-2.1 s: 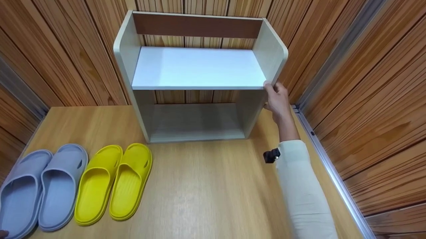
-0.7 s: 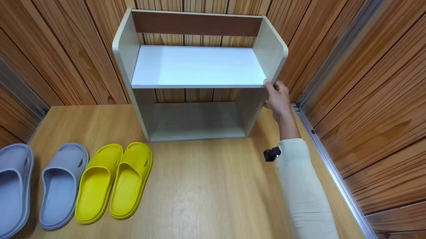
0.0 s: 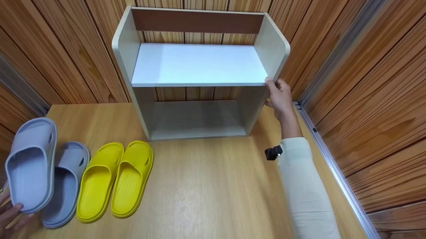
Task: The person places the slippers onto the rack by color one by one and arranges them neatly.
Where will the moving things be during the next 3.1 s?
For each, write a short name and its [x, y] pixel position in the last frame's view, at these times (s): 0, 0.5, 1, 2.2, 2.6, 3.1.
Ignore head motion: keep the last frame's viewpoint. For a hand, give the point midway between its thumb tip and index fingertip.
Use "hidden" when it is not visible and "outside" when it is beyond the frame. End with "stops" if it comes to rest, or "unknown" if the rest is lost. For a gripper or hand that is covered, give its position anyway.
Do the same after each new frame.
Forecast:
gray slipper: hidden [46, 151] [55, 144] [65, 121] [73, 110] [108, 90]

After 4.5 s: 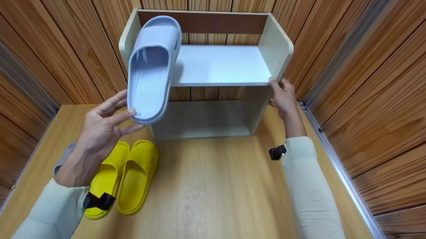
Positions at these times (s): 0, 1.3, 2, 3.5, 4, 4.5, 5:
left hand: [135, 101] [144, 87] [145, 86] [146, 85] [143, 89] [140, 99] [135, 123]

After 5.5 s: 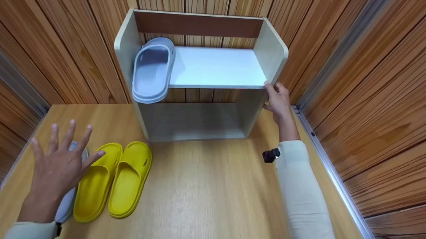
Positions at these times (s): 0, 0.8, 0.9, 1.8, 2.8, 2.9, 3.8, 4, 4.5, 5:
gray slipper: [69, 191] [69, 191] [69, 191] [69, 191] [62, 184] [62, 184] [58, 165] [59, 157] [69, 143] [65, 127]
left hand: [100, 139] [61, 167] [60, 172] [52, 198] [44, 213] [43, 212] [45, 192] [50, 183] [57, 174] [52, 166]

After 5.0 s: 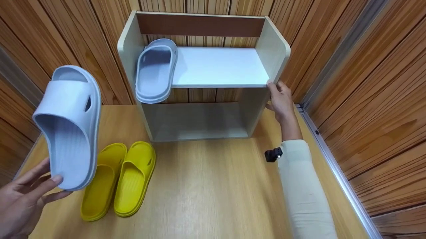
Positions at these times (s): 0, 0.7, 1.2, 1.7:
gray slipper: [70, 127] [80, 111] [94, 90] [128, 69]
left hand: [59, 166] [65, 159] [81, 142] [111, 120]

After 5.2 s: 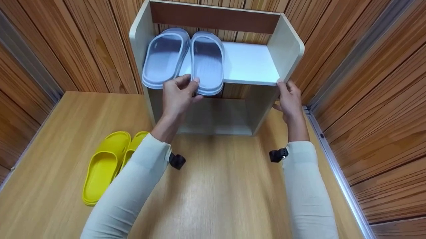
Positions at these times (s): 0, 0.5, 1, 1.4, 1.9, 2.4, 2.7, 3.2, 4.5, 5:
left hand: [200, 77] [200, 77] [197, 81] [198, 100] [179, 135] [140, 162] [125, 175] [104, 184] [103, 187] [99, 189]

